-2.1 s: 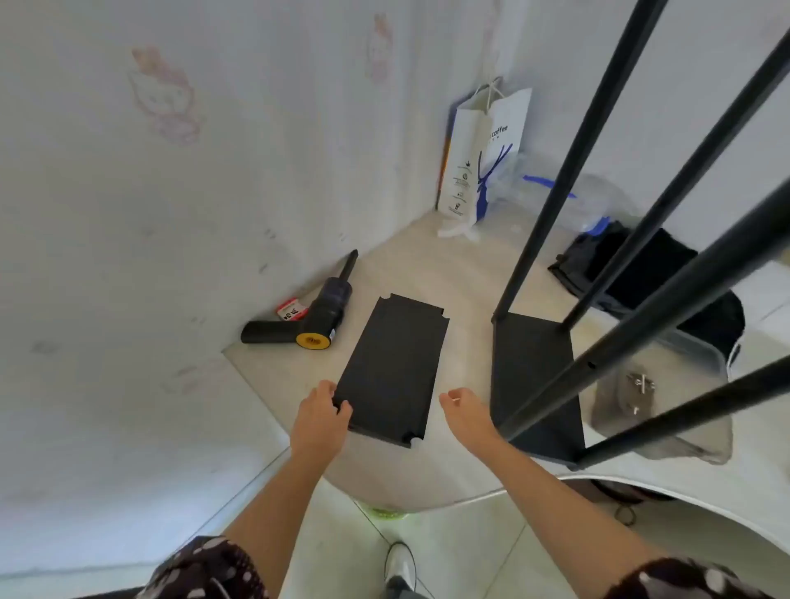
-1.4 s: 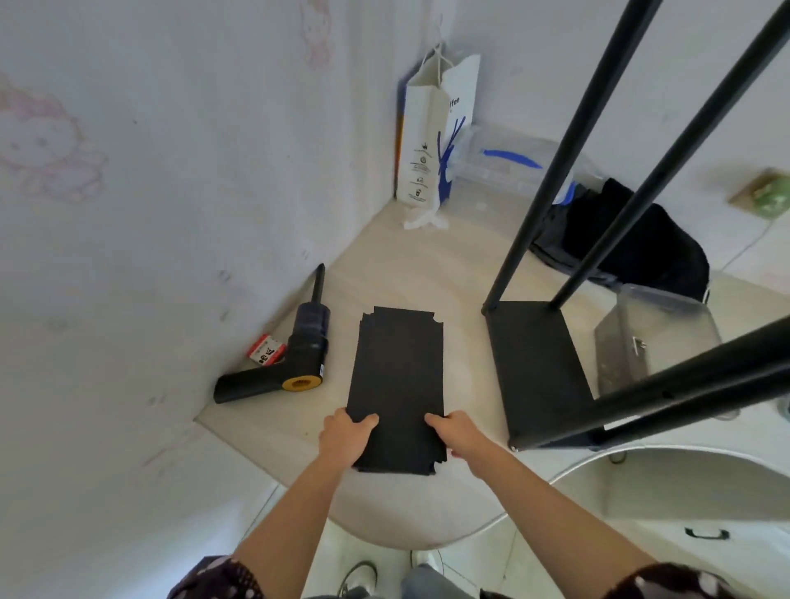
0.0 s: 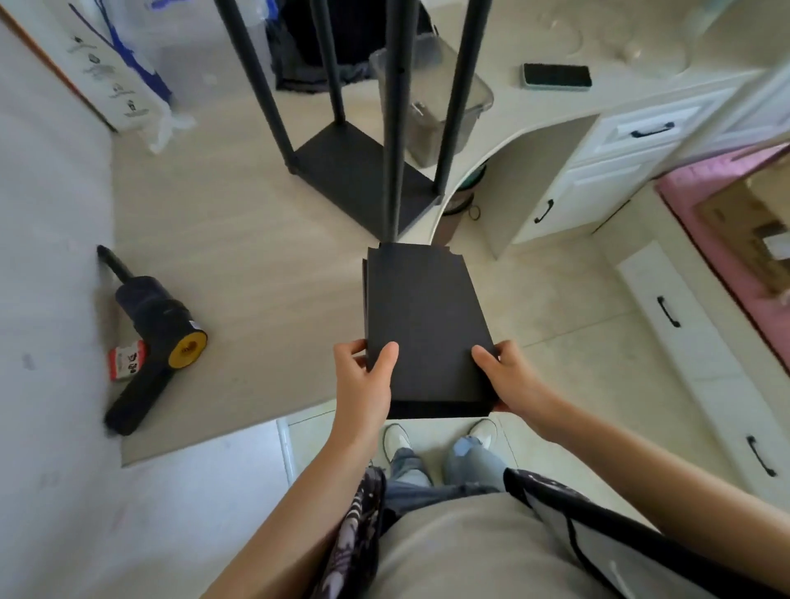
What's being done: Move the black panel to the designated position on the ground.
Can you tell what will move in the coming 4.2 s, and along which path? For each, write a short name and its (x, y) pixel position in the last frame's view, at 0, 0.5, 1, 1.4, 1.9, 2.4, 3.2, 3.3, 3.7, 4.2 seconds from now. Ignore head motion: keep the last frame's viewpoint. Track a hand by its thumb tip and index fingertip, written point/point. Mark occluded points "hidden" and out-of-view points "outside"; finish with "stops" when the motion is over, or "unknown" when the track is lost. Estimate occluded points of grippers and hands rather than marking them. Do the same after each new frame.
stack of black notched panels: (426, 327) (618, 333) outside (786, 385) (689, 414) (639, 403) (616, 400) (615, 401) (633, 396) (633, 396)
left hand: (390, 341)/(373, 342) (566, 337)/(549, 327) (729, 360)/(726, 340) (732, 377)/(730, 362) (657, 408)/(653, 397) (613, 405)/(609, 391) (588, 410)/(585, 391) (587, 409)/(584, 391) (598, 393)/(597, 389) (663, 373)/(663, 371)
right hand: (475, 345)/(480, 358) (636, 379)/(633, 391) outside/(787, 420) (772, 429)/(760, 435) (681, 447)/(673, 449) (635, 428)/(634, 431) (607, 436)/(610, 431) (606, 435)/(609, 432) (634, 433)/(634, 434) (701, 398)/(696, 393)

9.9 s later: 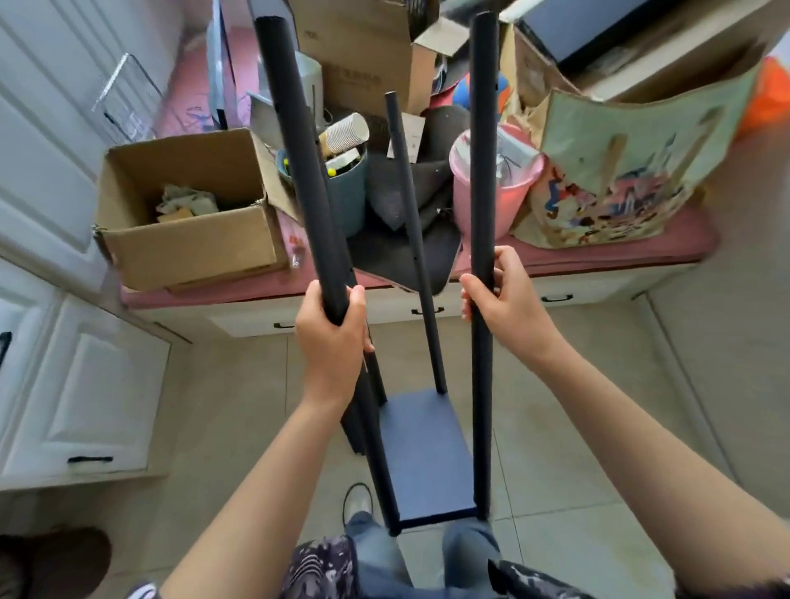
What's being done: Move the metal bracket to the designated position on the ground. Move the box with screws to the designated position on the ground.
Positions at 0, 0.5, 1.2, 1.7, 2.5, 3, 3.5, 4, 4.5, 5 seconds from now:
black four-post metal bracket: (426, 455) (491, 421) (447, 378) (450, 386) (450, 394) stops
left hand: (354, 289)/(353, 303) (460, 305)/(458, 306) (445, 339)/(443, 329) (443, 364)/(444, 361) (452, 393)/(451, 390) (472, 430)/(465, 418) (472, 429)/(472, 415) (385, 505)/(385, 489) outside outside
right hand: (465, 277)/(472, 267) (536, 295)/(540, 285) (509, 325)/(507, 310) (506, 345)/(503, 334) (513, 373)/(508, 364) (521, 407)/(519, 396) (530, 391)/(523, 377) (421, 431)/(409, 427) outside outside

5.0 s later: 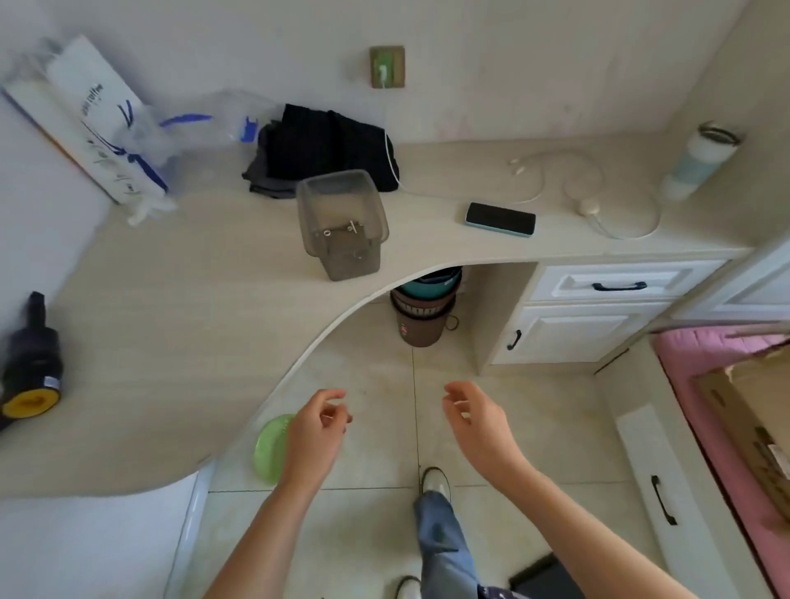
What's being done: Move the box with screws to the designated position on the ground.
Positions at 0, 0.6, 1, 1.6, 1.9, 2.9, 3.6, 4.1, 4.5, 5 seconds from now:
translucent plastic box with screws: (343, 225) (343, 225) (343, 225) (350, 238) (355, 248) (446, 288) (581, 567) outside outside outside
left hand: (340, 410)/(347, 399) (309, 268)/(310, 261) (310, 195)/(308, 186) (335, 177)/(336, 165) (331, 179)/(326, 178) (416, 220)/(415, 220) (586, 458)/(585, 460) outside outside unknown
right hand: (448, 397)/(444, 387) (392, 271)/(390, 270) (364, 248)/(359, 255) (361, 241)/(352, 257) (380, 236)/(370, 256) (496, 288)/(496, 292) outside outside unknown

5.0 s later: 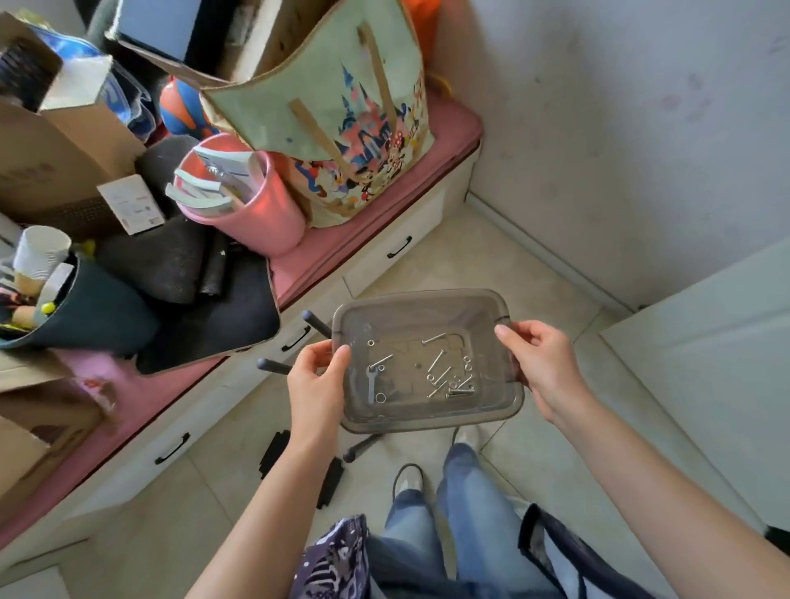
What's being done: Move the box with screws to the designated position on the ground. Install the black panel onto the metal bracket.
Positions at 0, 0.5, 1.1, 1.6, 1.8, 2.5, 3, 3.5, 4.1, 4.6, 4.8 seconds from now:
black four-post metal bracket: (327, 395) (327, 395) (327, 395) (327, 395) (327, 395) (327, 395) (327, 395) (327, 395) (327, 395) (327, 395) (410, 444)
translucent plastic box with screws: (426, 361) (482, 276) (471, 316) (446, 348) (441, 348) (439, 349) (440, 351) (433, 350) (434, 358) stops
left hand: (341, 341)/(342, 340) (418, 282)/(418, 272) (432, 330)/(425, 331) (426, 365)/(416, 363) (428, 366)/(419, 364) (437, 369)/(433, 371) (430, 372)/(427, 368) (423, 374)/(424, 371) (417, 412)/(412, 407) (387, 461)/(376, 453) (371, 454)/(355, 448)
right hand: (496, 327)/(499, 331) (529, 246)/(534, 247) (500, 296)/(500, 289) (464, 322)/(460, 318) (452, 318)/(446, 315) (433, 317)/(426, 316) (451, 336)/(456, 329) (444, 335)/(443, 336) (420, 368)/(414, 358) (406, 407)/(397, 393) (399, 406)/(393, 393)

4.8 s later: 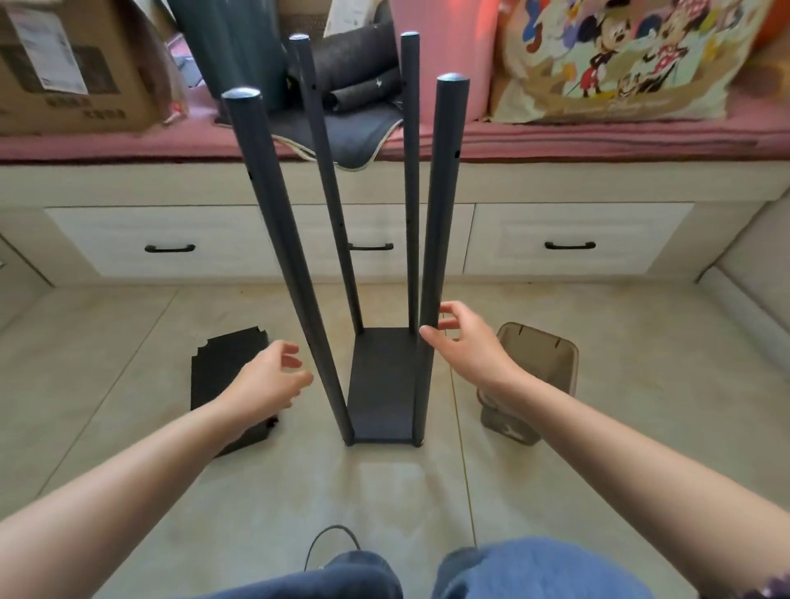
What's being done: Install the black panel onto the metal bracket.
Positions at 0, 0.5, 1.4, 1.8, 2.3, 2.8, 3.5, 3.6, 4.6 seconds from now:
black four-post metal bracket: (384, 383) (382, 378) (384, 392) (364, 382) (364, 386) (359, 383) (364, 403) (367, 404) (360, 427)
left hand: (309, 371)/(298, 346) (330, 335)/(327, 324) (450, 355)/(444, 334) (456, 346)/(450, 328) (288, 294)/(277, 293) (267, 259)/(242, 234) (270, 270)/(256, 253) (275, 273)/(259, 257) (257, 316)/(254, 294)
right hand: (422, 322)/(430, 305) (423, 305)/(425, 297) (451, 264)/(441, 253) (448, 275)/(446, 245) (458, 321)/(443, 282) (417, 309)/(434, 295) (464, 255)/(473, 233) (467, 252)/(478, 231) (479, 324)/(499, 314)

